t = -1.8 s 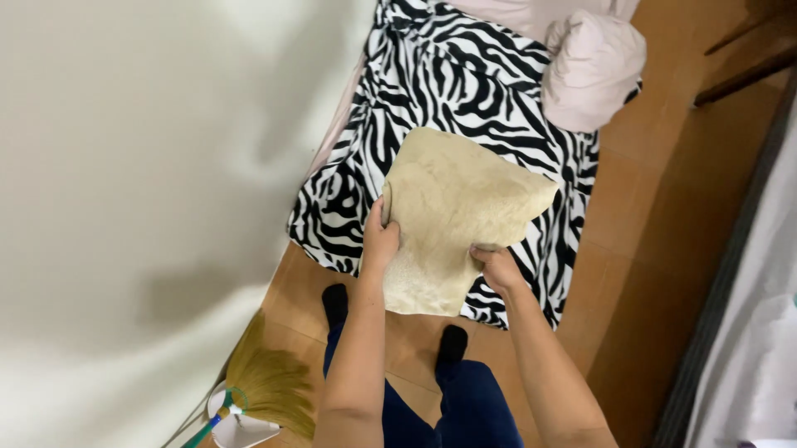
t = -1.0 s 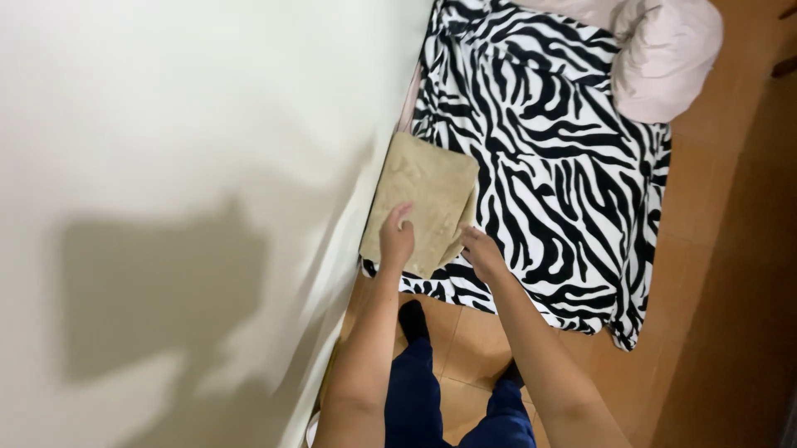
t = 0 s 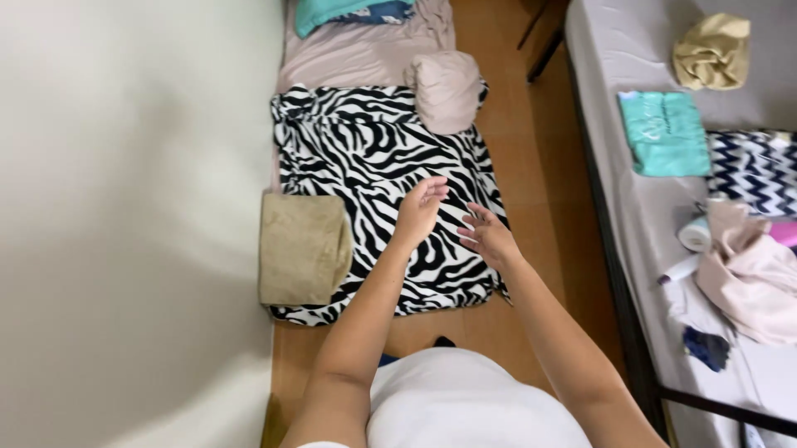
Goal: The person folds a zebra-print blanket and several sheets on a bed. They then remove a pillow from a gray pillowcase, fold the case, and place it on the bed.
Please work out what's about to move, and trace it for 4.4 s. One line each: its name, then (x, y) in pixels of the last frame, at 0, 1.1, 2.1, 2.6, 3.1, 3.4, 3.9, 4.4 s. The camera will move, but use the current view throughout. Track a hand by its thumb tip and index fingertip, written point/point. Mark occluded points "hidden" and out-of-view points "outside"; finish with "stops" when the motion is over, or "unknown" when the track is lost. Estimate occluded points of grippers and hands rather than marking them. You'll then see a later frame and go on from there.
folded pale pink sheet: (445, 91) (445, 91) (434, 118) (430, 120) (473, 101) (506, 81) (556, 83) (499, 148)
left hand: (441, 195)/(445, 182) (499, 119)/(497, 107) (434, 137)/(416, 138) (429, 134)/(422, 138) (473, 121)/(470, 126) (471, 97)/(458, 102) (503, 87)/(488, 90) (498, 160)/(478, 157)
right hand: (473, 234)/(470, 204) (563, 163)/(561, 155) (465, 131)/(463, 130) (463, 137)/(461, 138) (491, 114)/(483, 122) (519, 94)/(518, 96) (597, 119)/(580, 106) (561, 171)/(568, 149)

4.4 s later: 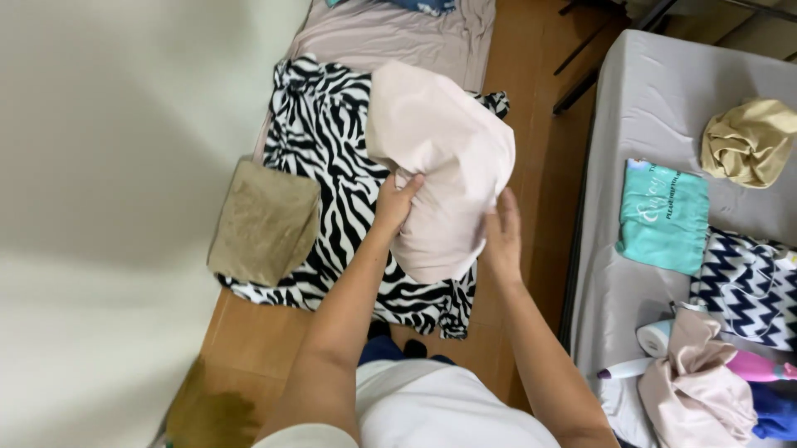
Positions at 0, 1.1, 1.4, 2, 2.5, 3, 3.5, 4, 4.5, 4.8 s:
folded pale pink sheet: (438, 164) (369, 139) (348, 138) (273, 195) stops
left hand: (423, 176)/(413, 167) (295, 144)/(292, 125) (260, 117)/(261, 105) (280, 149)/(283, 144) (373, 166)/(384, 167) (517, 300)/(529, 296) (582, 386)/(593, 380) (627, 365)/(634, 361) (670, 330)/(673, 329) (693, 344)/(693, 339)
right hand: (489, 210)/(510, 189) (303, 173)/(349, 154) (268, 143)/(318, 132) (296, 166)/(301, 165) (382, 215)/(391, 209) (506, 330)/(515, 321) (552, 408)/(562, 399) (584, 396)/(592, 388) (622, 351)/(625, 346) (658, 386)/(653, 382)

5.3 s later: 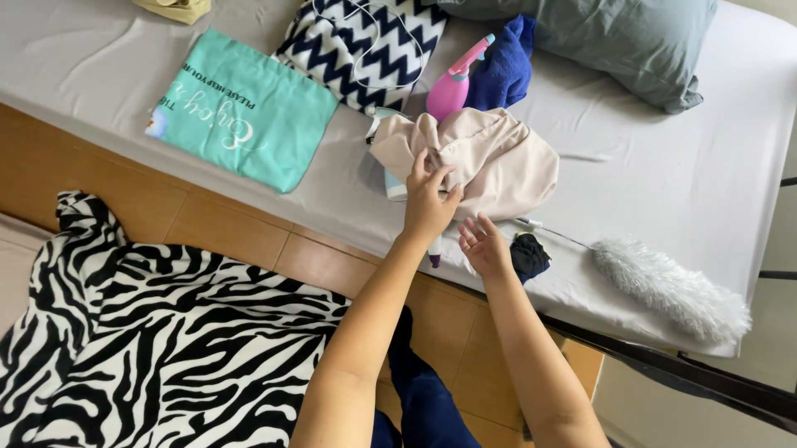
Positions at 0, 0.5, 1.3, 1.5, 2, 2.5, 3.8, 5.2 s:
crumpled pale pink cloth: (476, 159) (488, 187) (298, 267) (262, 261) (291, 151) outside outside outside
white charger with cable: hidden hidden hidden hidden outside outside outside (186, 226)
left hand: (459, 188)/(451, 166) (505, 239)/(512, 230) (285, 317)/(270, 297) (247, 304)/(238, 291) (257, 205)/(250, 185) (195, 96)/(160, 72) (293, 20)/outside (188, 187)/(190, 191)
right hand: (482, 217)/(477, 217) (518, 206)/(498, 201) (326, 303)/(318, 266) (308, 301)/(313, 247) (318, 171)/(295, 165) (214, 66)/(232, 20) outside/(316, 12) (193, 247)/(211, 192)

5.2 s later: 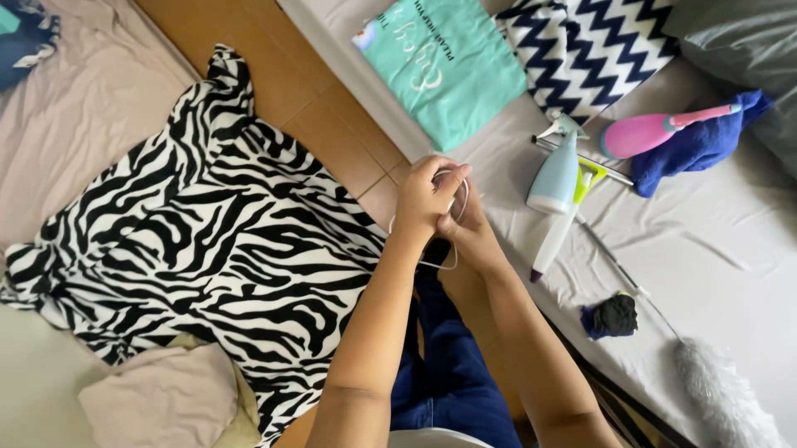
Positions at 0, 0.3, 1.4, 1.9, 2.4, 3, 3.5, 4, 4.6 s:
white charger with cable: (446, 199) (426, 269) (574, 443) outside outside outside (713, 436) (697, 304) (699, 267)
left hand: (467, 171)/(458, 170) (436, 235)/(429, 233) outside/(543, 414) outside outside outside outside/(672, 442) (650, 298)/(670, 285) (667, 281)/(672, 264)
right hand: (441, 217)/(456, 169) (402, 298)/(411, 236) (564, 436)/(589, 423) outside outside outside (727, 431)/(724, 423) (704, 293)/(697, 300) (685, 260)/(740, 263)

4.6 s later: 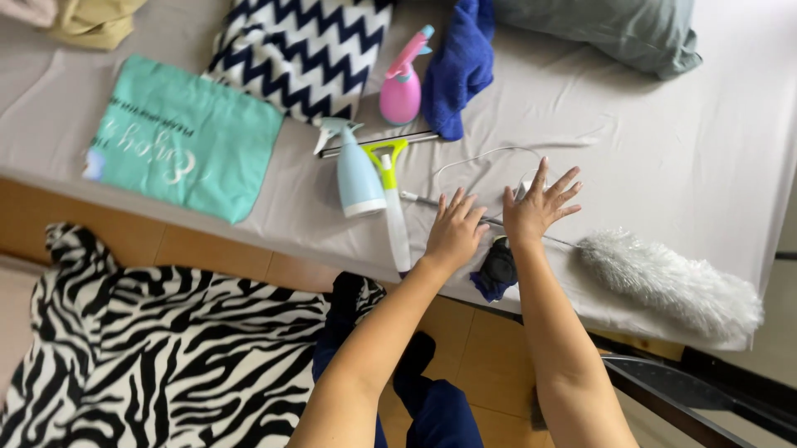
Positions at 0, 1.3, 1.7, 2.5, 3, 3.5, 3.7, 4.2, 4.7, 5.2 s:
navy and white chevron blanket: (303, 52) (303, 52) (303, 52) (303, 52) (315, 32) (258, 93) (260, 108) (227, 110) (236, 116) (213, 73)
left hand: (487, 230)/(483, 210) (233, 189)/(207, 177) (218, 159)/(218, 152) (280, 113)/(283, 112) (267, 77)/(288, 92) (161, 117)/(162, 113) (165, 168)/(165, 164) (153, 127)/(154, 131) (142, 156)/(147, 146) (113, 116)/(99, 111)
right hand: (505, 190)/(551, 162) (271, 169)/(290, 158) (245, 158)/(258, 146) (372, 101)/(377, 111) (363, 37)/(357, 50) (256, 150)/(259, 160) (244, 171)/(247, 174) (217, 91)/(228, 110) (274, 81)/(276, 91) (158, 66)/(166, 48)

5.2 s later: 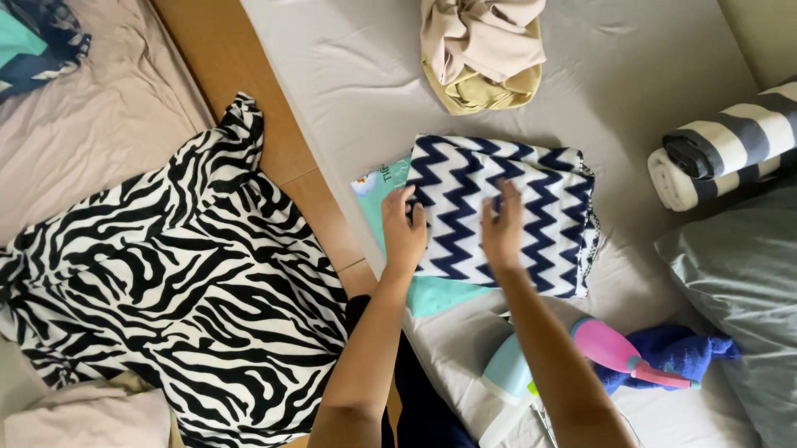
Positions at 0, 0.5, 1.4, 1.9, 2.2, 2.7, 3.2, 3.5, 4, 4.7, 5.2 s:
navy and white chevron blanket: (501, 214) (498, 213) (398, 237) (445, 238) (446, 245) (471, 236) (481, 231) (476, 238) (297, 356) (112, 440) (109, 427)
left hand: (420, 205)/(413, 186) (410, 229)/(398, 214) (334, 266)/(332, 229) (430, 282)/(437, 276) (400, 265)/(397, 258) (435, 286)/(433, 260) (443, 303)/(443, 268) (418, 326)/(417, 294) (154, 444)/(146, 404) outside outside
right hand: (487, 200)/(500, 182) (457, 234)/(458, 217) (407, 290)/(408, 279) (483, 334)/(492, 327) (416, 339)/(436, 325) (467, 300)/(471, 289) (475, 290)/(488, 280) (476, 313)/(492, 317) (335, 430)/(345, 434) outside outside

